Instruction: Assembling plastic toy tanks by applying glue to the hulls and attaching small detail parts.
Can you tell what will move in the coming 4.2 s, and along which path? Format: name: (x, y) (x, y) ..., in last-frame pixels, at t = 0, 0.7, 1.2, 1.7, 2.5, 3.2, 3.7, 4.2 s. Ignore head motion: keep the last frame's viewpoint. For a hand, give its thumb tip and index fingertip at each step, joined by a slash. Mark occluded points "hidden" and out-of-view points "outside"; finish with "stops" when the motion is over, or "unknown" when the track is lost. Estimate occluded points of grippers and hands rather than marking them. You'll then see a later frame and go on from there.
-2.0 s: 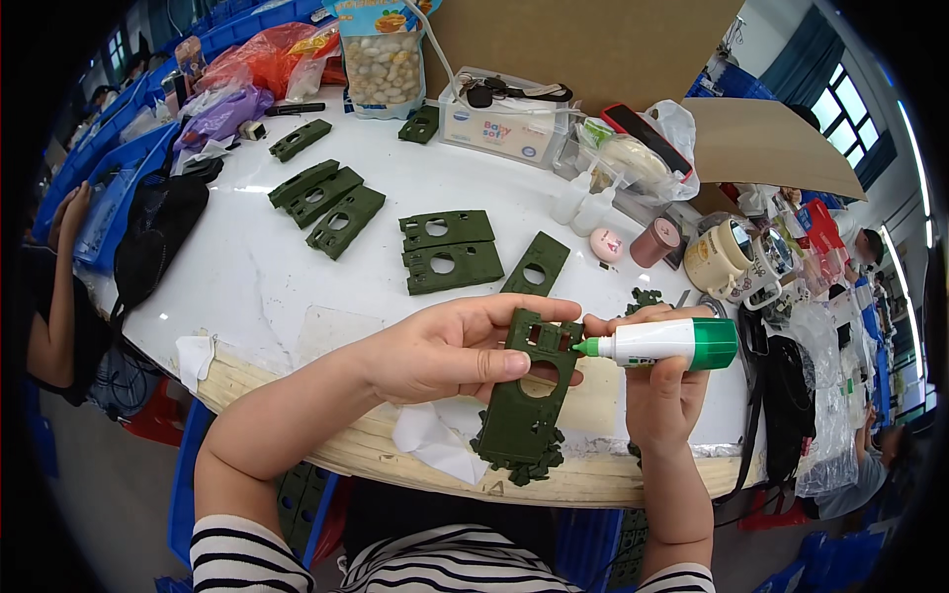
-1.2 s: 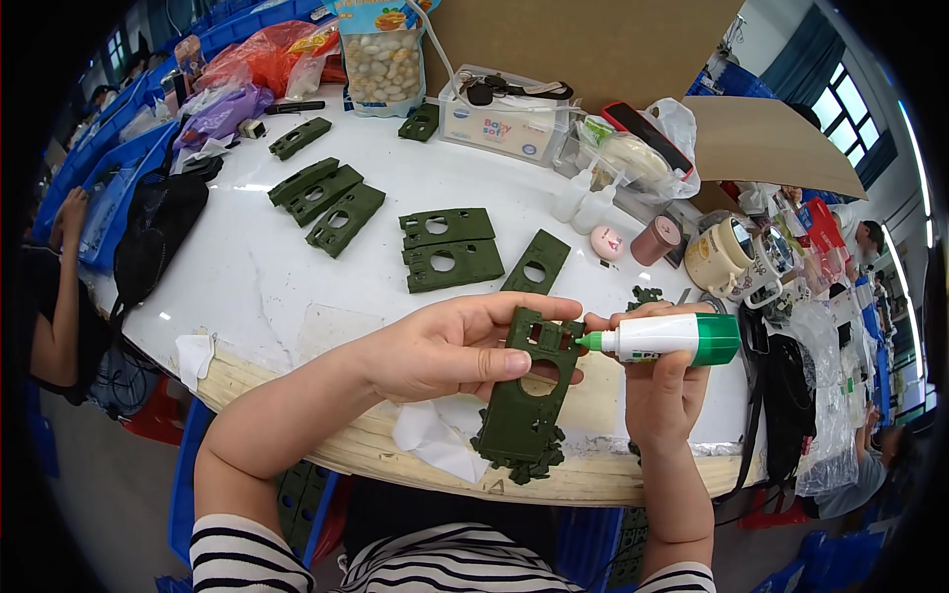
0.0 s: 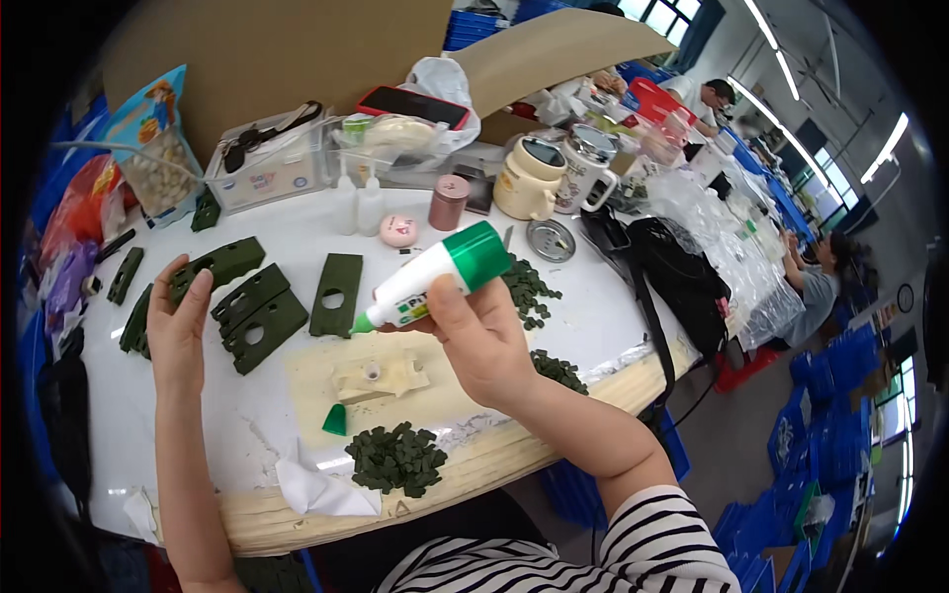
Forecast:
white and green glue bottle: (437, 277) (455, 270) (463, 274) (474, 274) (439, 299) (427, 309) stops
green toy tank hull: (218, 265) (237, 269) (229, 274) stops
green toy tank hull: (151, 352) (151, 352) (164, 336) (189, 342) (316, 364) (332, 377) stops
left hand: (198, 274)/(189, 255) (224, 262)/(208, 259) (183, 348)/(160, 346) (262, 342)/(227, 279) (345, 406)/(318, 334) (351, 423)/(317, 345) stops
right hand: (440, 282)/(415, 255) (484, 268)/(447, 252) (492, 274)/(451, 255) (493, 282)/(464, 248) (450, 312)/(429, 278) (434, 324)/(420, 284) (423, 339)/(421, 291) (424, 338)/(420, 292)

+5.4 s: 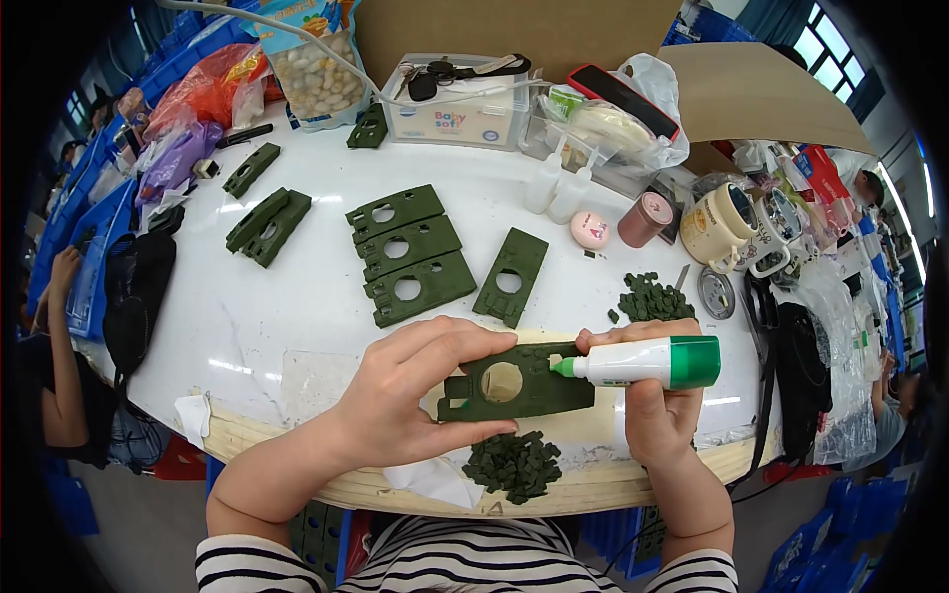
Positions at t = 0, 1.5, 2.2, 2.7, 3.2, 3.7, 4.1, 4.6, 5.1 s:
white and green glue bottle: (642, 362) (633, 387) (615, 395) (614, 394) (614, 395) (614, 395) (611, 397) (611, 399) (647, 371)
green toy tank hull: (516, 381) (529, 446) (529, 448) (528, 449) (528, 448) (527, 447) (527, 447) (526, 447) (526, 437)
left hand: (505, 428)/(510, 341) (512, 426)/(542, 379) (519, 432)/(547, 394) (520, 434)/(549, 399) (521, 434)/(547, 400) (517, 430)/(547, 388) unknown
right hand: (630, 387)/(634, 335) (633, 422)/(622, 353) (602, 430)/(604, 366) (599, 430)/(604, 366) unknown

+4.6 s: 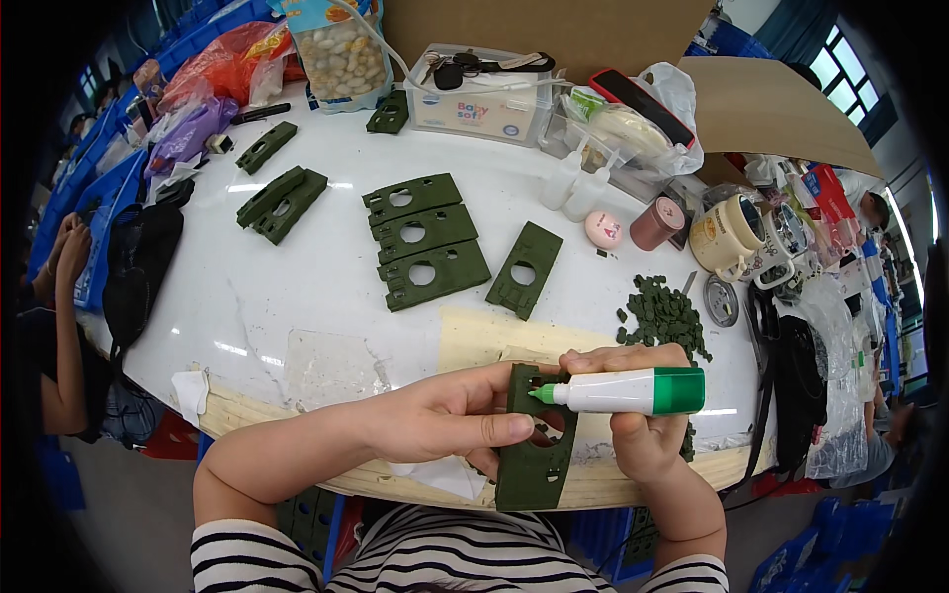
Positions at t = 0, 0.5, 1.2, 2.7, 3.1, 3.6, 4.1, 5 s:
white and green glue bottle: (624, 391) (660, 366) (659, 366) (656, 369) (657, 369) (686, 346) (680, 341) (699, 335)
green toy tank hull: (535, 437) (536, 427) (535, 423) (533, 418) (534, 418) (430, 232) (381, 154) (391, 201)
left hand: (529, 419)/(558, 379) (526, 410)/(552, 370) (521, 409)/(549, 362) (519, 404)/(548, 353) (518, 403)/(550, 354) (409, 238)/(413, 184) (389, 164)/(353, 145) outside
right hand: (610, 423)/(614, 364) (672, 391)/(647, 343) (664, 392)/(646, 340) (665, 394)/(637, 343) (664, 394)/(641, 345) (720, 356)/(672, 325) (705, 353)/(675, 311) (727, 343)/(693, 304)

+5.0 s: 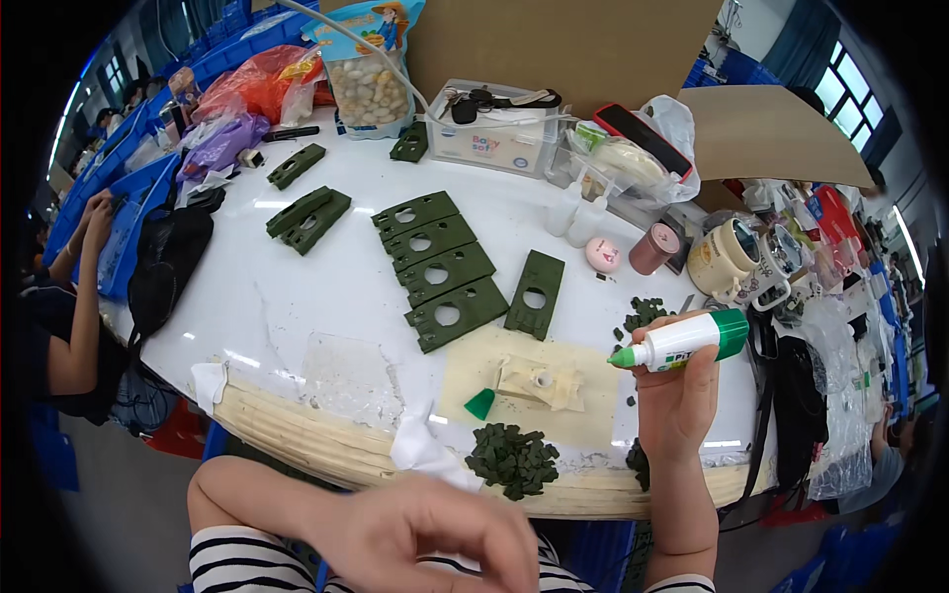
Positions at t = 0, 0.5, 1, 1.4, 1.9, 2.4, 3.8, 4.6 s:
white and green glue bottle: (684, 342) (686, 339) (681, 333) (695, 335) (706, 327) (716, 329) (643, 357) (623, 358)
green toy tank hull: (298, 209) (298, 209) (298, 209) (298, 209) (298, 209) (298, 209) (470, 339) (503, 356)
green toy tank hull: (534, 295) (534, 295) (534, 295) (534, 295) (549, 296) (566, 288) stops
left hand: (488, 583)/(514, 580) outside outside outside/(602, 575) (523, 330)/(532, 302) (513, 245)/(500, 222) (461, 369)/(480, 275) (496, 397)/(515, 314)
right hand: (709, 349)/(678, 315) (710, 345)/(677, 314) (708, 341)/(679, 308) (728, 342)/(691, 306) (735, 335)/(701, 302) (750, 338)/(715, 303) (661, 367)/(616, 322) (628, 377)/(604, 339)

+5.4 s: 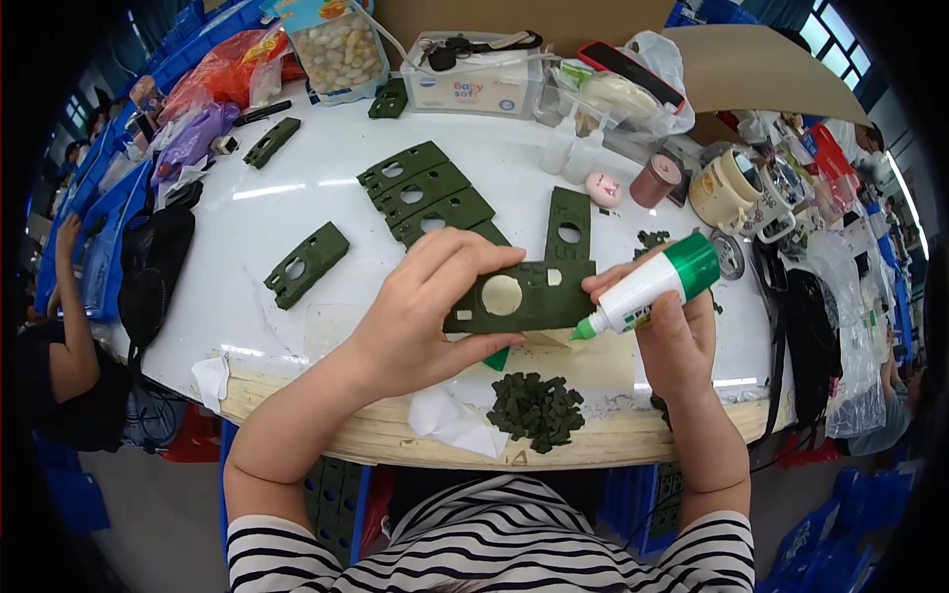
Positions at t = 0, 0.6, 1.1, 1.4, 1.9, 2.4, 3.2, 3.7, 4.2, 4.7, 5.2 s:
white and green glue bottle: (649, 286) hidden hidden hidden (707, 203) (659, 263) (646, 266) stops
green toy tank hull: (519, 296) (517, 226) (496, 351) (559, 323) (557, 260) (532, 304) stops
left hand: (506, 335)/(519, 256) (523, 303)/(536, 227) (571, 420)/(597, 363) (555, 399)/(604, 325) (539, 311)/(549, 218) (516, 349)/(521, 268) stops
right hand: (660, 298)/(620, 269) (832, 241)/(781, 224) unknown

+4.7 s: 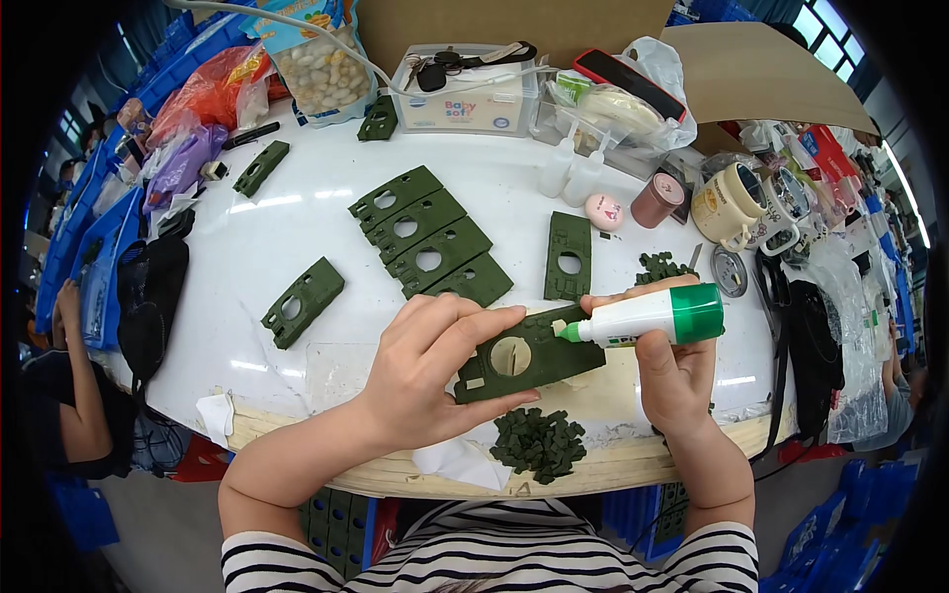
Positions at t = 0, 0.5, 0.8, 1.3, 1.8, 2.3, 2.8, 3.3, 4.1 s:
white and green glue bottle: (648, 316) (646, 319) (651, 314) (665, 299) (619, 366) (609, 368) stops
green toy tank hull: (526, 353) (527, 353) (527, 353) (511, 336) (540, 434) stops
right hand: (640, 337)/(631, 294) (632, 343)/(626, 299) (650, 332)/(634, 292) (698, 310)/(645, 284) (613, 407)/(602, 338) (592, 402)/(585, 348) stops

